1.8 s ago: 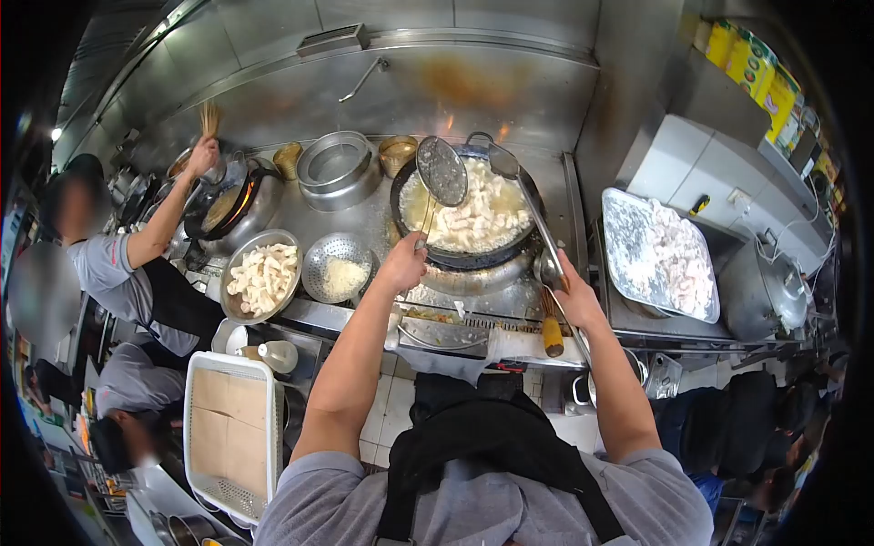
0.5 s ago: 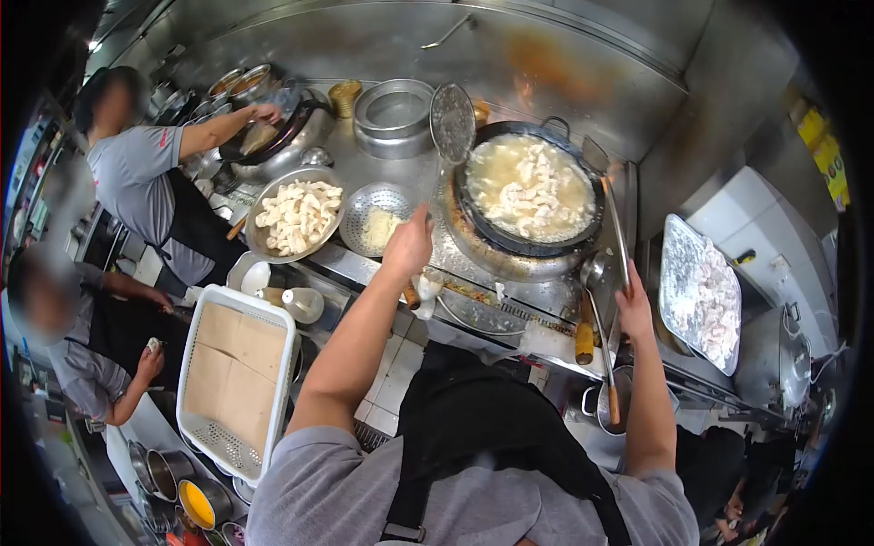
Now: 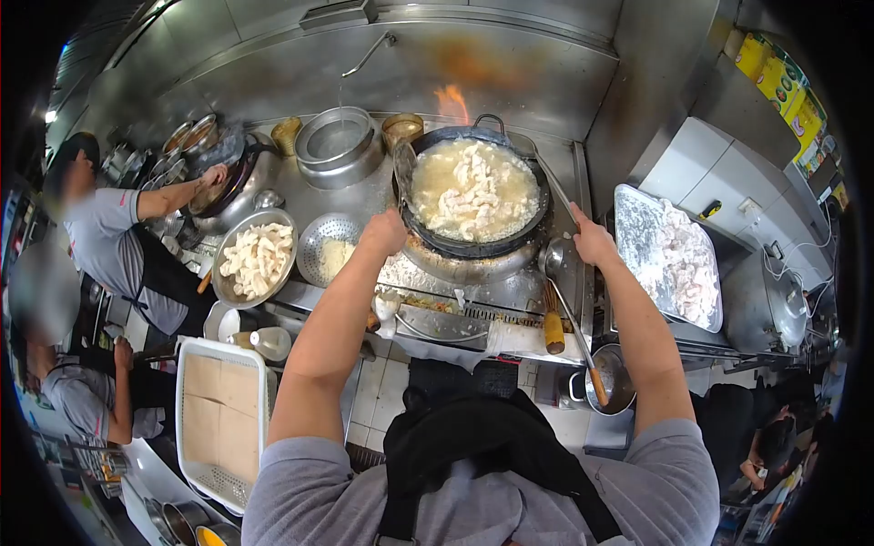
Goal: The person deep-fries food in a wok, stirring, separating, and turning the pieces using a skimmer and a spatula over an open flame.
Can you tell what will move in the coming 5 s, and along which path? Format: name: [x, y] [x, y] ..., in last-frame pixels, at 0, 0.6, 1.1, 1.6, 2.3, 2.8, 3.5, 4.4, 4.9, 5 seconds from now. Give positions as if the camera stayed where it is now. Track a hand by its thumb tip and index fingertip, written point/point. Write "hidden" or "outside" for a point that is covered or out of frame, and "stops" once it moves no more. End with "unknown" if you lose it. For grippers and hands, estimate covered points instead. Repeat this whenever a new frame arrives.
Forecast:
wire mesh skimmer: [404, 171] [410, 185] [427, 155] [429, 145] [437, 134] [406, 142] [418, 197] [429, 196] [437, 168] [439, 169]
long metal spatula with wooden handle: [560, 195] [546, 175] [529, 185] [543, 189] [546, 211] [558, 215] [527, 243] [512, 243] [527, 229] [532, 228]
left hand: [394, 226]/[395, 219] [382, 209]/[387, 208] [419, 213]/[425, 210] [401, 220]/[409, 209] [400, 223]/[404, 208] [386, 221]/[386, 205] [385, 217]/[386, 222] [406, 239]/[413, 233] [413, 241]/[418, 231] [418, 240]/[423, 230]
right hand: [577, 237]/[576, 201] [574, 200]/[559, 172] [564, 213]/[547, 184] [566, 249]/[566, 205] [579, 283]/[571, 238] [586, 267]/[582, 229] [527, 291]/[543, 263] [505, 301]/[523, 268] [541, 315]/[546, 268] [553, 314]/[555, 268]

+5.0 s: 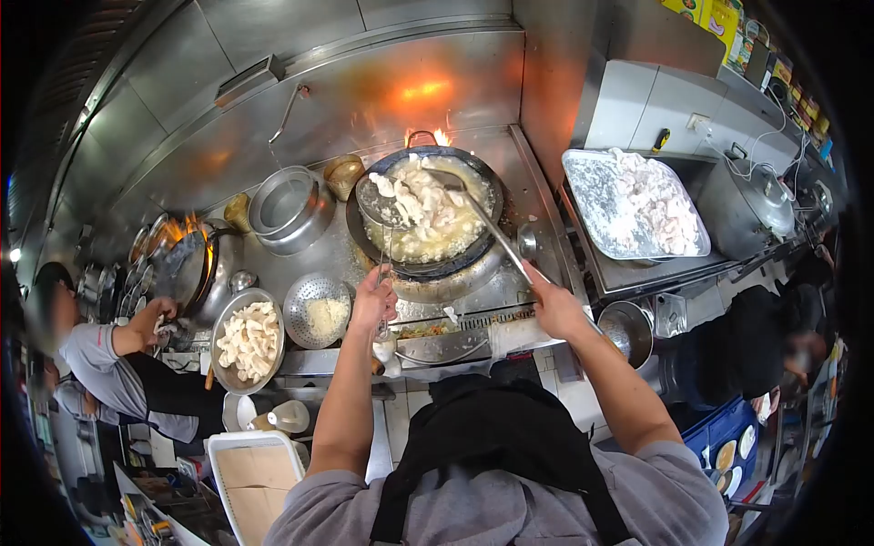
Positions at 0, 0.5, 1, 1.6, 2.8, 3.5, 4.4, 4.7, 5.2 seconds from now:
wire mesh skimmer: [385, 205] [411, 191] [304, 230] [284, 314] [286, 201] [340, 201] [330, 185] [337, 191] [366, 193]
long metal spatula with wooden handle: [493, 228] [499, 232] [519, 221] [473, 226] [473, 226] [473, 226] [498, 187] [527, 186] [508, 198]
long metal ladle with wooden handle: [530, 246] [530, 246] [530, 246] [530, 246] [561, 295] stops
left hand: [389, 279]/[391, 267] [420, 277]/[417, 262] [338, 319]/[331, 302] [338, 382]/[322, 366] [355, 314]/[340, 292] [372, 307]/[358, 288] [334, 279]/[329, 263] [323, 257]/[323, 247] [336, 239]/[343, 233]
right hand: [541, 303]/[527, 259] [545, 303]/[537, 260] [562, 294]/[550, 255] [554, 290]/[556, 258] [591, 349]/[587, 347] [590, 346]/[582, 342] [539, 227]/[526, 195] [602, 199]/[566, 180] [565, 201]/[538, 188]

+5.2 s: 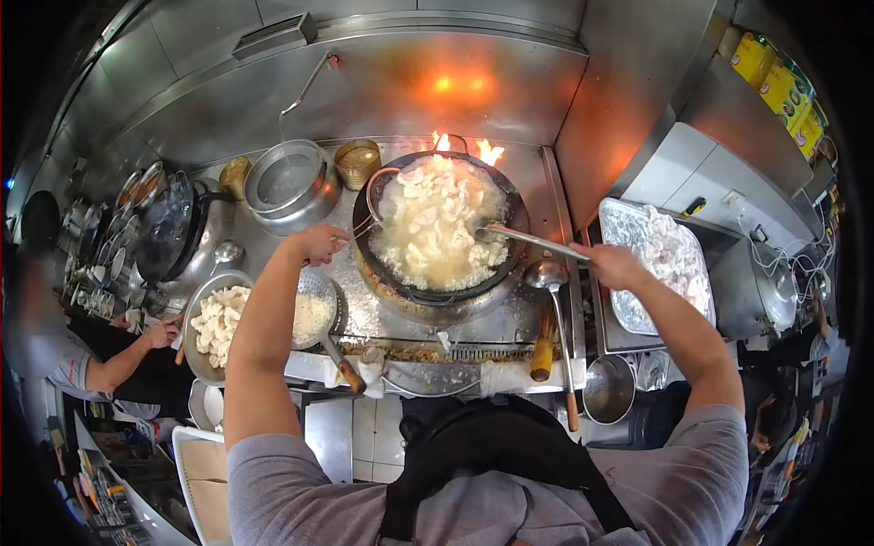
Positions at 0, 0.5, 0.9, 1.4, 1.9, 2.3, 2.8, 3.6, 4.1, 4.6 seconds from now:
wire mesh skimmer: [382, 199] [389, 201] [371, 219] [391, 217] [403, 226] [398, 235] [413, 225] [401, 229] [407, 201] [382, 194]
long metal spatula with wooden handle: [538, 242] [556, 202] [519, 193] [484, 235] [487, 239] [479, 257] [523, 253] [509, 276] [527, 272] [557, 361]
left hand: [340, 246]/[348, 239] [342, 254]/[348, 247] [315, 265]/[327, 260] [377, 276]/[381, 271] [380, 297]/[382, 293] [387, 312]/[391, 303] [393, 313]/[397, 302] [397, 327]/[390, 303] [395, 303]/[393, 280] [380, 312]/[378, 291]
right hand: [601, 266]/[576, 244] [639, 233]/[614, 209] [551, 227]/[539, 195] [517, 293]/[505, 258] [512, 299]/[511, 256] [518, 332]/[510, 287] [562, 336]/[563, 286] [539, 363]/[541, 319] [540, 345]/[550, 303] [566, 433]/[572, 402]

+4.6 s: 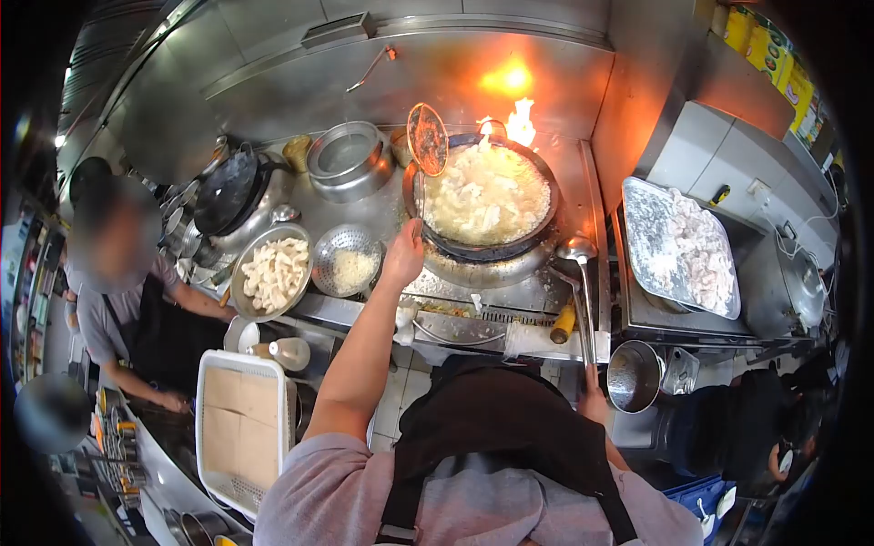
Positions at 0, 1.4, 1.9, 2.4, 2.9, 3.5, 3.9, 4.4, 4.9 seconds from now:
wire mesh skimmer: [426, 142] [353, 146] [514, 135] [509, 209] [504, 200] [522, 190] [537, 169] [519, 151] [476, 153]
left hand: [417, 239]/[417, 224] [367, 255]/[375, 241] [338, 319]/[346, 312] [347, 340]/[354, 336] [353, 345]/[360, 342] [341, 376]/[349, 373] [364, 390]/[371, 386] [381, 412]/[388, 409] [339, 447]/[348, 445]
right hand: [584, 399]/[592, 366] [416, 224]/[412, 228] [588, 154]/[584, 146] [579, 225]/[567, 222] [540, 235]/[534, 230] [560, 264]/[562, 253] [581, 246]/[579, 234] [593, 220]/[588, 201] [552, 221]/[552, 198]

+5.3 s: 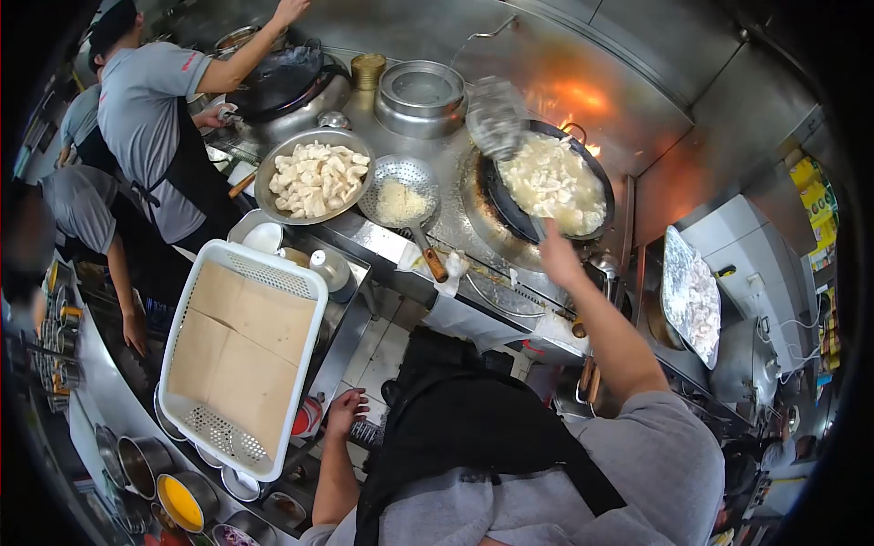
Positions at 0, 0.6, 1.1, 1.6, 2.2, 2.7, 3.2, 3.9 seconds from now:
wire mesh skimmer: [497, 120] [429, 156] [431, 200] [432, 200] [611, 128] [613, 220] [619, 191] [437, 184]
perforated metal strainer with wooden handle: [399, 192] [402, 191] [414, 208] [419, 208] stops
left hand: [355, 393]/[362, 390] [434, 262]/[410, 251] [430, 275]/[415, 260] [436, 276]/[419, 263] [444, 279]/[432, 268] [369, 347]/[362, 340] [364, 342]/[358, 336] [365, 376]/[358, 368]
right hand: [545, 247]/[547, 218] [485, 227]/[474, 199] [499, 219]/[494, 215] [506, 231]/[500, 222] [663, 216]/[661, 203] [663, 283]/[655, 270] [638, 277]/[634, 267] [493, 264]/[484, 232]

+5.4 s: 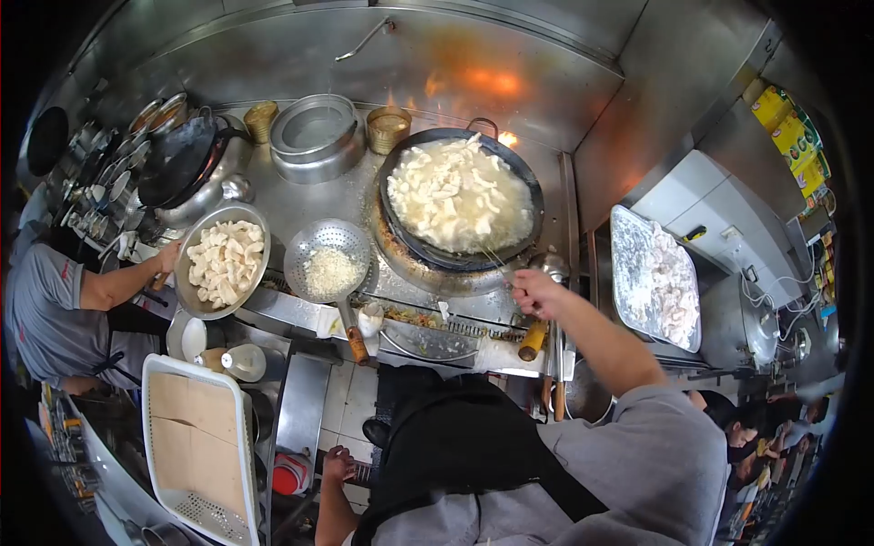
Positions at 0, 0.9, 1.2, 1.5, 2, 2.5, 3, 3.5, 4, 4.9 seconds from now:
wire mesh skimmer: [475, 232] [481, 224] [509, 212] [530, 208] [534, 182] [488, 163] [311, 219] [350, 190] [462, 211] [414, 143]
left hand: [346, 448]/[342, 445] [322, 460]/[320, 453] [325, 451]/[323, 442] [333, 467]/[331, 454] [357, 454]/[354, 442] [328, 481]/[325, 471] [310, 484]/[311, 476] [318, 428]/[321, 414] [456, 349]/[460, 350] [354, 253]/[350, 229]
right hand: [513, 279]/[507, 282] [516, 310]/[510, 310] [519, 279]/[521, 267] [533, 282]/[533, 268] [553, 271]/[552, 253] [544, 264]/[541, 241] [400, 315]/[390, 292] [393, 325]/[395, 299] [455, 356]/[462, 326] [560, 419]/[568, 401]

